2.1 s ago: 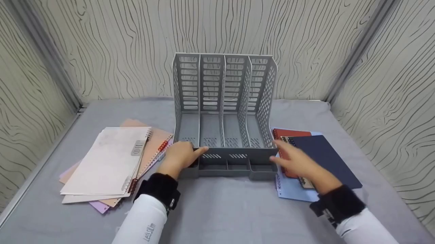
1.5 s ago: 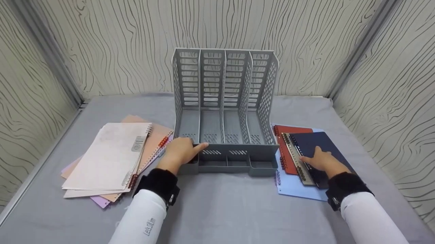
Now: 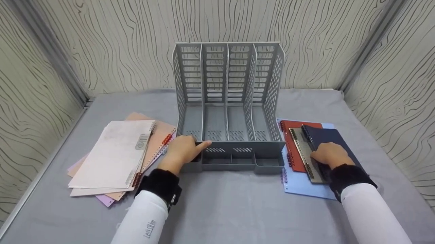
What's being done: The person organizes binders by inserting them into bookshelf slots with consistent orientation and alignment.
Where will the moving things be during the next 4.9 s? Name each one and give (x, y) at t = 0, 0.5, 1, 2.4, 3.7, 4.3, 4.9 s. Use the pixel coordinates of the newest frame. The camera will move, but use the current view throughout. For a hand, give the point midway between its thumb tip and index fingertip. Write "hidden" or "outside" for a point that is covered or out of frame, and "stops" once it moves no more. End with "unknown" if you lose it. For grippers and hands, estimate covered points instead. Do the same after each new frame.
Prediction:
navy blue spiral notebook: (330, 150) (332, 151) (334, 152) (298, 84) (259, 100) (259, 104) (259, 104)

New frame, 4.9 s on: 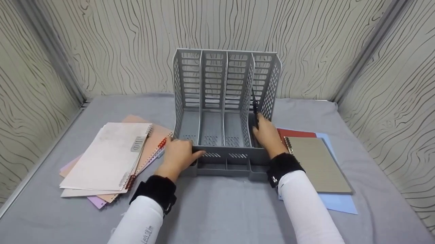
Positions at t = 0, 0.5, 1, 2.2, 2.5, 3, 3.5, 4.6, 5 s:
right hand: (262, 126) (263, 122) (292, 132) (302, 169) (303, 168) (302, 168) stops

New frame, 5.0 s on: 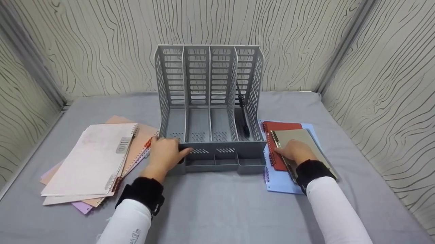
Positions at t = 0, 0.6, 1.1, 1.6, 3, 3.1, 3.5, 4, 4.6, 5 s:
olive gray spiral notebook: (302, 153) (302, 153) (302, 152) hidden (305, 124) (306, 123) (303, 120) (300, 120) (289, 120) (285, 120)

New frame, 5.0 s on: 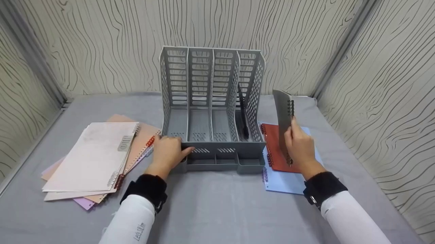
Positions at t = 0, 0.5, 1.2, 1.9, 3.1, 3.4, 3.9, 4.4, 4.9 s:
olive gray spiral notebook: (283, 123) (281, 121) (278, 112) (273, 101) (259, 100) (256, 105) (252, 102) stops
right hand: (296, 128) (295, 127) (296, 121) (291, 112) (270, 107) (268, 111) (263, 117) (263, 121) (260, 122)

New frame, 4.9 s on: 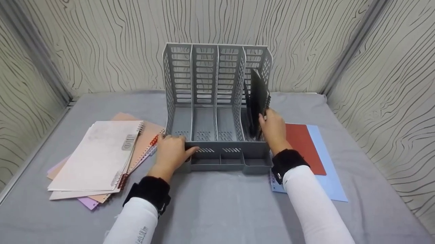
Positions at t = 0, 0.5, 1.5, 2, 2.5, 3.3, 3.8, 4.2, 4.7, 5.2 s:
olive gray spiral notebook: (258, 100) (253, 101) (250, 102) (250, 105) stops
red spiral notebook: (302, 146) (302, 146) (302, 146) (302, 146) (302, 146) (294, 146) (292, 144) (295, 139) stops
right hand: (267, 120) (264, 119) (261, 120) (260, 121) (260, 121) (285, 154) (283, 156) (288, 151) (290, 149) (292, 146)

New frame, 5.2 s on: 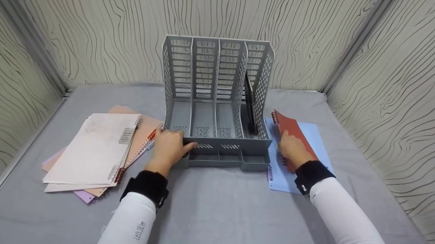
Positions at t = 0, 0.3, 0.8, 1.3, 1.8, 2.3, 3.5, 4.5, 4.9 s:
red spiral notebook: (294, 138) (293, 137) (297, 121) (302, 96) (284, 93) (263, 84) (261, 89) (256, 96) (255, 97)
right hand: (290, 144) (293, 146) (303, 127) (304, 125) (288, 120) (271, 108) (269, 105) (264, 107) (263, 107)

